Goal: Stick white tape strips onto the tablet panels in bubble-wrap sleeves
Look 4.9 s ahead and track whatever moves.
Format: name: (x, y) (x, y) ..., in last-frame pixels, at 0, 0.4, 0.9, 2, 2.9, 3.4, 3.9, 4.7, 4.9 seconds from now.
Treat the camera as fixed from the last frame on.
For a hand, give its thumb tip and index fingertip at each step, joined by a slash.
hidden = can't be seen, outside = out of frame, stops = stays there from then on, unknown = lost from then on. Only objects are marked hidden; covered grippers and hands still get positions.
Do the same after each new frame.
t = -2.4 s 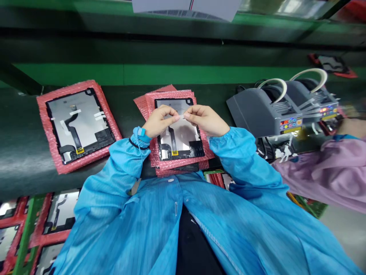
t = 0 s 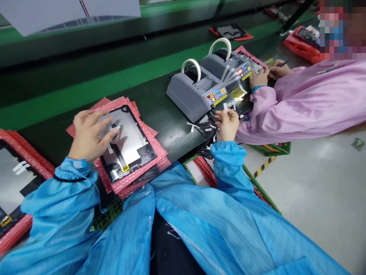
white tape strip: hidden (216, 109) (156, 130) (149, 135) (20, 174) stops
white tape strip: (225, 107) (230, 104) (157, 111) (147, 117) (142, 127) (143, 130) (143, 132) (16, 171) (16, 171)
left hand: (117, 130)/(117, 120) (127, 129)/(127, 123) (151, 128)/(147, 132) (138, 135)/(138, 140) (135, 128)/(133, 132) (134, 129)/(134, 135) (137, 134)/(134, 136) (96, 148)/(97, 148) (95, 147)/(99, 146)
right hand: (224, 106)/(224, 113) (218, 106)/(229, 109) (147, 129)/(159, 115) (142, 134)/(148, 120) (135, 125)/(142, 127) (140, 129)/(144, 129) (136, 133)/(148, 129) (126, 132)/(131, 126) (128, 132)/(131, 125)

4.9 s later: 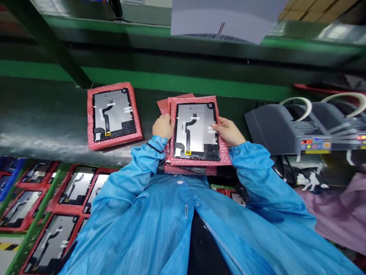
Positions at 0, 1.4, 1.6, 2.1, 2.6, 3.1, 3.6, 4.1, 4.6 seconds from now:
tablet panel on pink bubble wrap: (196, 131) (113, 111) (113, 115) (110, 113) stops
white tape strip: hidden hidden hidden hidden (285, 141) (188, 115) stops
left hand: (170, 121)/(171, 122) (85, 108)/(85, 108) (88, 112)/(89, 111) (176, 122)/(176, 123) (182, 118)/(185, 119) (186, 126)/(189, 122) (186, 126)/(190, 122) (185, 125)/(189, 120) (183, 122)/(187, 111)
right hand: (207, 124)/(206, 121) (126, 101)/(128, 101) (126, 108)/(130, 107) (277, 147)/(275, 159) (289, 139)/(284, 148) (190, 113)/(191, 118) (191, 114)/(190, 117) (202, 113)/(208, 115) (307, 150)/(295, 159)

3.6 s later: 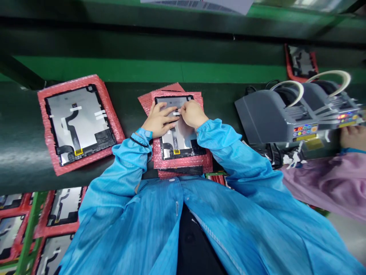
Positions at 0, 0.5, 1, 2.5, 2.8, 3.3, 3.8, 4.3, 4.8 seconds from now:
white tape strip: (177, 113) (74, 102) stops
white tape strip: hidden hidden hidden (202, 122) (200, 121) (196, 126) (194, 127) (100, 110) (100, 110)
white tape strip: hidden hidden (286, 142) (230, 106) (219, 107) (209, 110) (209, 112) (202, 118) (196, 121)
left hand: (176, 125)/(179, 118) (175, 124)/(178, 117) (173, 121)/(175, 107) (204, 120)/(199, 125) (200, 120)/(196, 124) (194, 123)/(190, 128) (192, 124)/(189, 122) (195, 116)/(192, 120) (191, 118)/(188, 122)
right hand: (180, 109)/(179, 113) (192, 108)/(199, 109) (295, 136)/(284, 145) (215, 121)/(224, 111) (203, 119)/(216, 111) (198, 124)/(208, 113) (198, 124)/(209, 115) (208, 114)/(204, 120) (196, 120)/(199, 122)

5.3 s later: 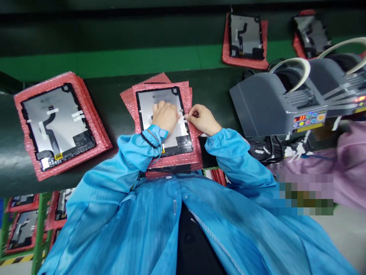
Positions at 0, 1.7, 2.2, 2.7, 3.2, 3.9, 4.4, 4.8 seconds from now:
tablet panel on pink bubble wrap: (165, 122) (67, 121) (56, 121) stops
tablet panel on pink bubble wrap: (246, 38) (246, 38) (219, 42) (194, 46) (173, 122) stops
white tape strip: (184, 117) (74, 107) stops
white tape strip: hidden hidden hidden hidden hidden (193, 108) (169, 107) (169, 108)
left hand: (177, 115)/(174, 116) (14, 131)/(21, 132) (138, 130)/(135, 126) (137, 123)/(137, 122) (148, 131)/(145, 127) (165, 119)/(168, 113) (167, 124)/(170, 113) (167, 125)/(171, 113)
right hand: (183, 117)/(190, 117) (99, 88)/(103, 86) unknown

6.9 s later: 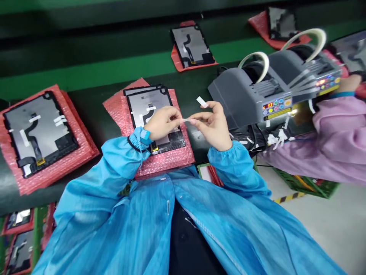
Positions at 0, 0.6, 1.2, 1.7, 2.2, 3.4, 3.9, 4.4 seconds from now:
tablet panel on pink bubble wrap: (156, 122) (156, 122) (156, 122) (156, 122) (156, 122) (155, 123) (152, 125) (33, 127)
white tape strip: (186, 120) (177, 117) (175, 120) (172, 119) stops
white tape strip: (202, 102) (185, 98) (182, 102) (174, 108) (171, 111) (169, 116) stops
left hand: (189, 119)/(180, 124) (173, 116)/(169, 121) (170, 118)/(169, 122) (170, 105)/(166, 109) (168, 110)/(165, 115) (129, 121)/(126, 124) (119, 120)/(122, 126) outside
right hand: (185, 119)/(202, 109) (174, 116)/(184, 103) (174, 119)/(181, 106) (176, 107)/(179, 112) (172, 110)/(176, 112) (173, 112)/(179, 112) (156, 115)/(165, 107) (56, 106)/(56, 97)

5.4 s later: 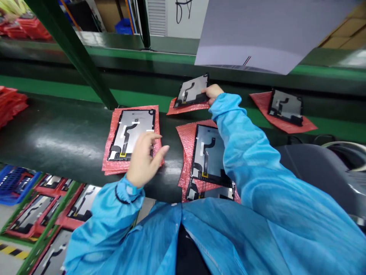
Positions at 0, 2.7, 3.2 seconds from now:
tablet panel on pink bubble wrap: (192, 92) (219, 166) (219, 166)
tablet panel on pink bubble wrap: (285, 107) (260, 94) (263, 165)
left hand: (163, 146)/(159, 138) (196, 134)/(192, 134) (225, 140)/(219, 142)
right hand: (199, 91)/(201, 90) (245, 95)/(255, 96) (258, 172)/(255, 164)

